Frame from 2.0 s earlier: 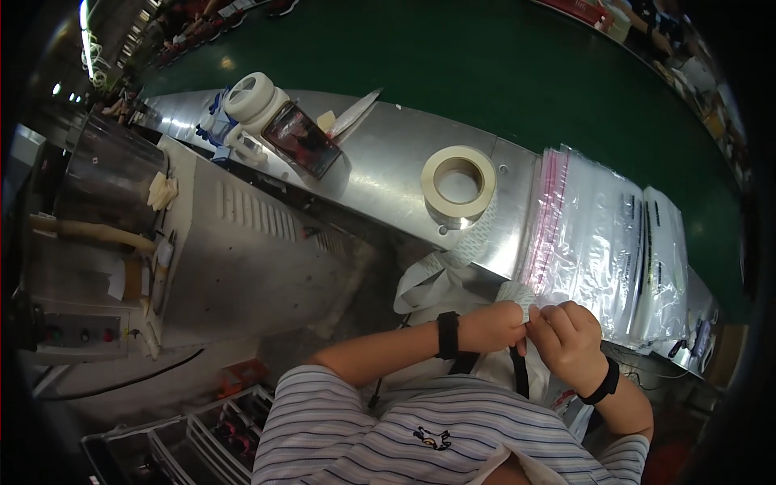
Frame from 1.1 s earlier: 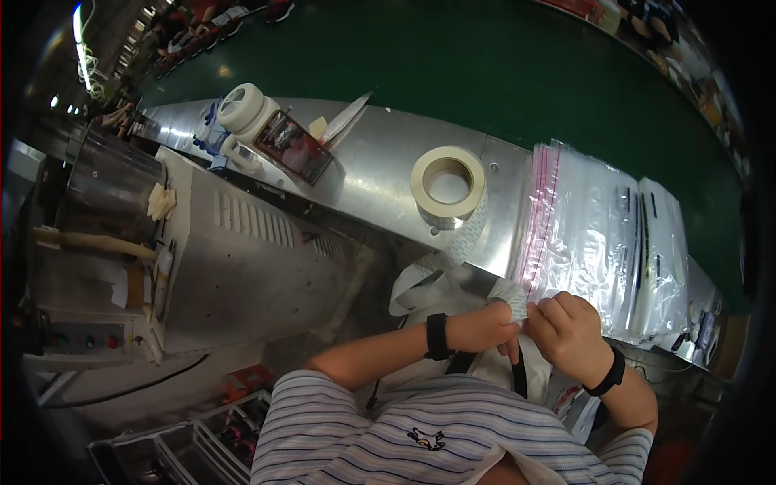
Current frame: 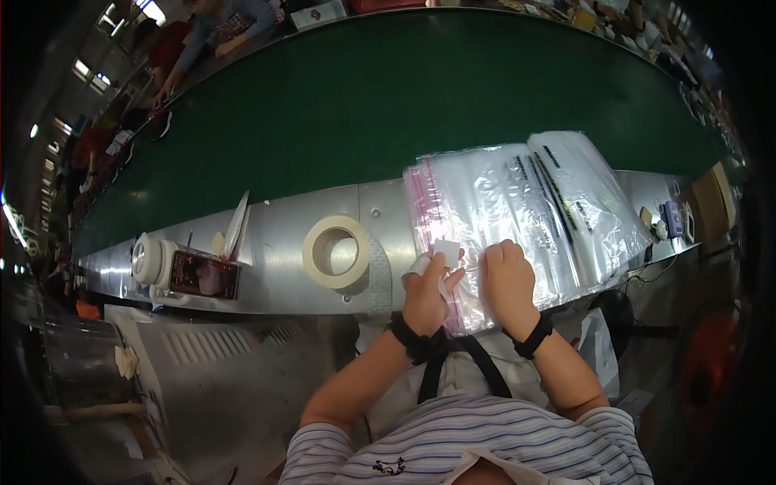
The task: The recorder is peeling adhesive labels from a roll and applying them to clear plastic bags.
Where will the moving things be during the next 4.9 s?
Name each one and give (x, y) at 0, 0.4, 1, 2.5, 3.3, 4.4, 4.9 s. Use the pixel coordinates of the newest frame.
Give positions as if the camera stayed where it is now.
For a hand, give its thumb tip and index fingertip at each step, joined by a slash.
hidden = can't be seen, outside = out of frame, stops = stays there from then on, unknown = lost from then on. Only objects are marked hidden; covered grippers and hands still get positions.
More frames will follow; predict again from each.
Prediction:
white label backing strip: (418, 267) (470, 249) (428, 287) (423, 331) (425, 326) (399, 279) (430, 266)
clear plastic bag: (491, 230) (496, 231) (489, 235) (590, 205) stops
small white label: (446, 252) (486, 218) hidden hidden hidden hidden hidden
small white label: hidden hidden hidden hidden hidden (424, 285) (429, 235)
left hand: (440, 256)/(451, 251) (476, 218)/(491, 222) (444, 246)/(454, 253) (459, 346)/(465, 322) (430, 309)/(460, 301) (416, 284)/(420, 280) (419, 243)/(434, 241)
right hand: (481, 264)/(493, 258) (524, 246)/(522, 250) (501, 303)/(503, 278) (458, 345)/(447, 329) (458, 338)/(443, 335) (629, 343)/outside (468, 271)/(482, 256)

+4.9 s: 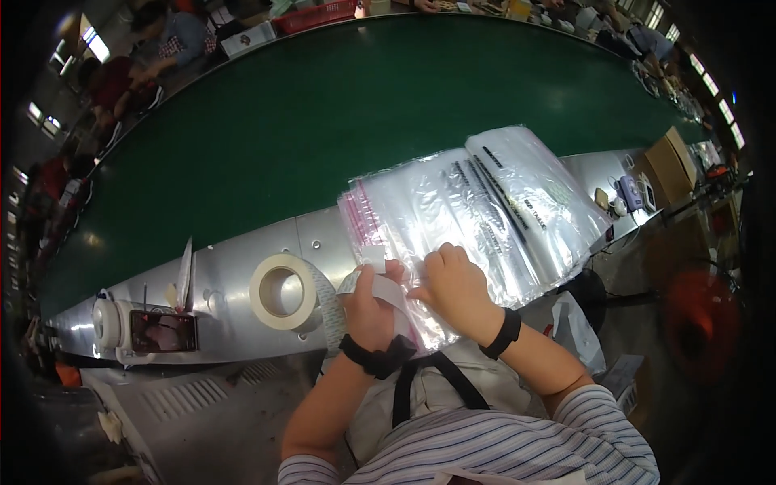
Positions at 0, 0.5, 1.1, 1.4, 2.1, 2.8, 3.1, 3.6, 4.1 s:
white label backing strip: (381, 289) (418, 272) (386, 322) (378, 311) (240, 401) (185, 377) (185, 375) stops
clear plastic bag: (439, 240) (438, 240) (440, 238) (441, 240) (542, 189) (529, 196) stops
small white label: (373, 257) (431, 238) hidden hidden hidden hidden hidden hidden hidden
left hand: (365, 267)/(380, 262) (415, 245)/(425, 239) (389, 264)/(403, 262) (402, 309)/(417, 295) (244, 385)/(229, 364) (187, 360)/(166, 349) (191, 358)/(164, 349) stops
right hand: (421, 286)/(433, 268) (452, 255)/(456, 265) (451, 317)/(445, 293) (458, 262)/(454, 271) (560, 223)/(551, 211) (170, 312)/(159, 303) (174, 309)/(159, 305) stops

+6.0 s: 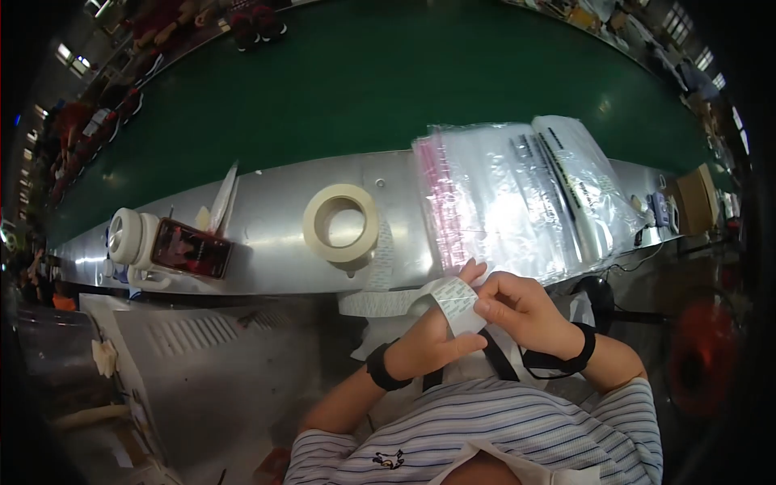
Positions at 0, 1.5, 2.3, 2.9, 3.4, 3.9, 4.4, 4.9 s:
white label backing strip: (455, 301) (454, 311) (456, 298) (448, 287) (452, 267) (440, 227) (430, 238) (457, 202)
clear plastic bag: (491, 204) (491, 204) (491, 204) (491, 204) (491, 204) (491, 204) (493, 204) (508, 201)
small white label: hidden hidden hidden (498, 282) (498, 267) (466, 210) (446, 220) (508, 208)
left hand: (478, 330)/(471, 262) (473, 344)/(484, 350) (470, 333)/(486, 331) (485, 308)/(489, 298) (487, 276)/(486, 280) (458, 224)/(467, 216) (443, 231)/(455, 222) (501, 200)/(501, 200)
right hand: (475, 312)/(478, 312) (493, 339)/(491, 328) (481, 314)/(486, 301) (510, 267)/(510, 277) unknown

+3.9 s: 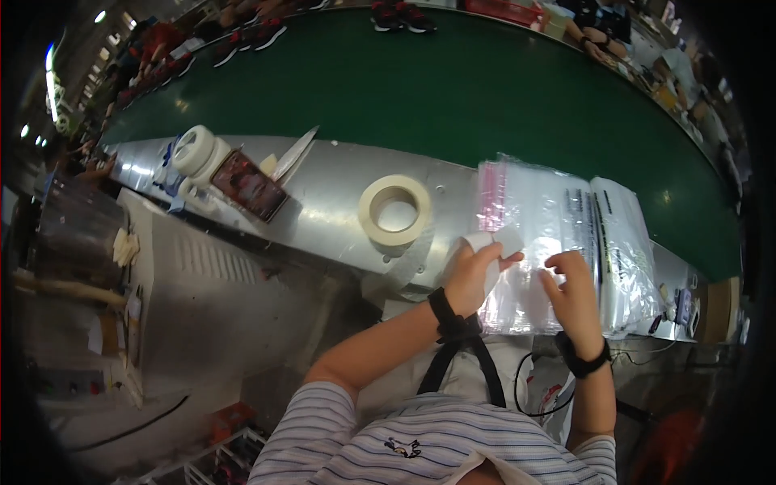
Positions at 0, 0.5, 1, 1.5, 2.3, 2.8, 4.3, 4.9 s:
white label backing strip: (480, 246) (468, 254) (502, 231) (476, 267) (487, 300) (481, 309) (471, 244) (537, 235)
clear plastic bag: (540, 242) (535, 243) (548, 244) (539, 247) (630, 252) stops
small white label: (508, 239) (487, 243) (545, 251) hidden hidden hidden hidden hidden
small white label: hidden hidden hidden hidden hidden hidden (500, 234) (554, 259)
left hand: (497, 248)/(507, 244) (482, 252)/(494, 248) (541, 242)/(542, 243) (496, 246)/(504, 262) (498, 317)/(526, 306) (496, 350)/(483, 345) (490, 236)/(500, 235) (551, 252)/(555, 250)
right hand: (543, 275)/(553, 273) (542, 263)/(545, 270) (588, 262)/(581, 267) (519, 310)/(525, 287) (565, 312)/(567, 306) (505, 345)/(506, 336) (538, 263)/(539, 271) (574, 280)/(577, 286)

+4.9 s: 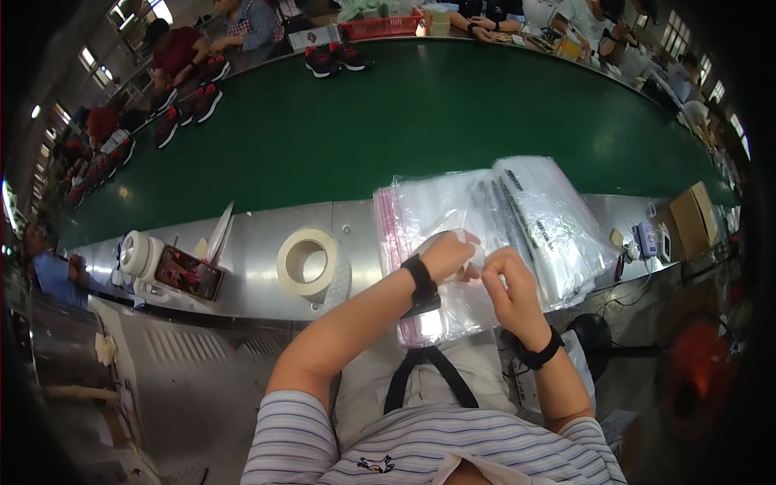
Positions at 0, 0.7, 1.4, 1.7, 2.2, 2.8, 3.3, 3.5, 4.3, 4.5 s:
white label backing strip: (451, 240) (359, 287) (391, 301) (395, 311) (411, 313) (406, 327) (385, 330) (369, 338) (382, 339) (380, 341)
clear plastic bag: (451, 255) (456, 254) (556, 187) (577, 201) (551, 222) stops
small white label: hidden hidden hidden hidden hidden (429, 330) (422, 349) (402, 358) (416, 359) (414, 361)
left hand: (469, 251)/(476, 247) (378, 284)/(395, 278) (406, 309)/(424, 308) (409, 325)/(426, 320) (436, 336)/(439, 327) (431, 345)/(444, 336) (413, 346)/(407, 348) (395, 354)/(392, 356) (409, 356)/(403, 358) (407, 358)/(403, 359)
right hand: (490, 273)/(495, 277) (481, 263)/(477, 261) (594, 215)/(585, 217) (629, 238)/(625, 243) (431, 337)/(427, 321) (437, 332)/(440, 334) (508, 389)/(508, 392) (513, 416)/(507, 412) (519, 417)/(514, 414) (520, 415)/(514, 412)

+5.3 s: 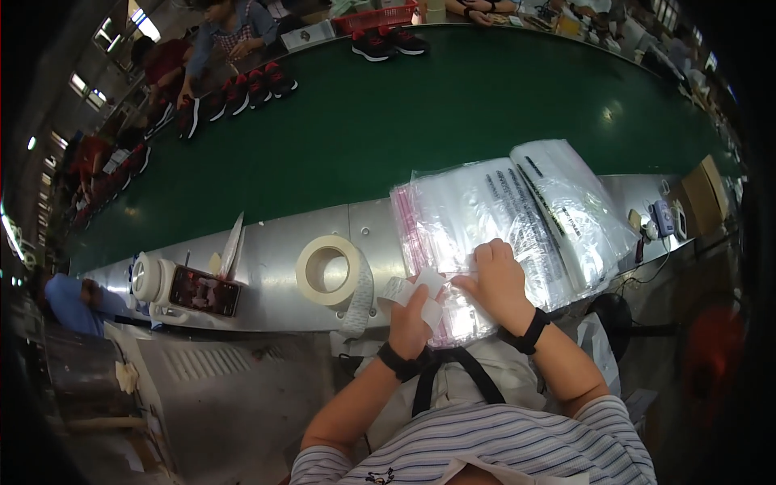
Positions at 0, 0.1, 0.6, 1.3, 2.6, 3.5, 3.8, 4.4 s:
white label backing strip: (400, 291) (404, 290) (424, 257) (442, 297) (444, 266) (489, 247) (411, 301) (421, 323)
clear plastic bag: (475, 242) (476, 241) (481, 244) (477, 242) (480, 239) (478, 249) (475, 248) (595, 196)
small white label: (430, 281) (431, 282) (455, 254) (452, 251) hidden hidden hidden hidden
left hand: (422, 285)/(426, 275) (423, 285)/(427, 276) (447, 255)/(457, 245) (444, 257)/(458, 269) (452, 235)/(451, 236) (491, 208)/(503, 224) (404, 260)/(439, 270) (427, 333)/(443, 315)
right hand: (468, 269)/(481, 259) (476, 263)/(484, 260) (514, 255)/(514, 259) (474, 304)/(468, 279) (517, 234)/(516, 237) (517, 257)/(507, 228) (480, 310)/(474, 287) (641, 229)/(637, 231)

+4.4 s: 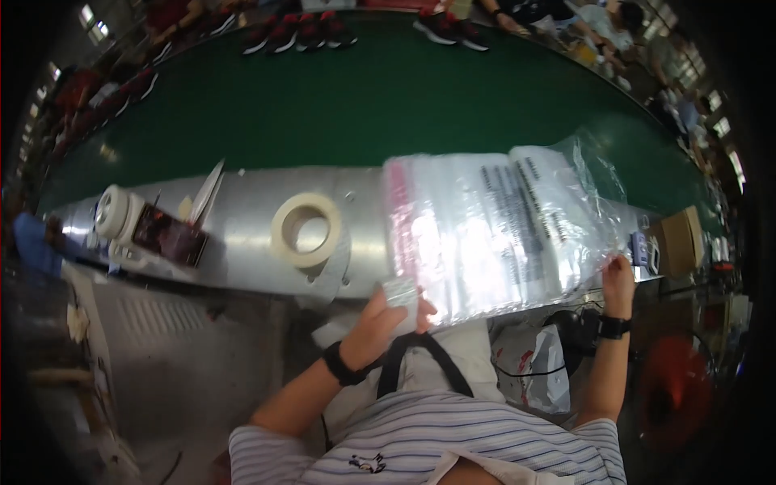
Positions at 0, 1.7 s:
white label backing strip: (399, 301) (403, 250)
clear plastic bag: (582, 212) (564, 214)
left hand: (404, 311)/(423, 296) (425, 239)/(432, 242)
right hand: (619, 253)/(616, 254) (454, 264)/(467, 259)

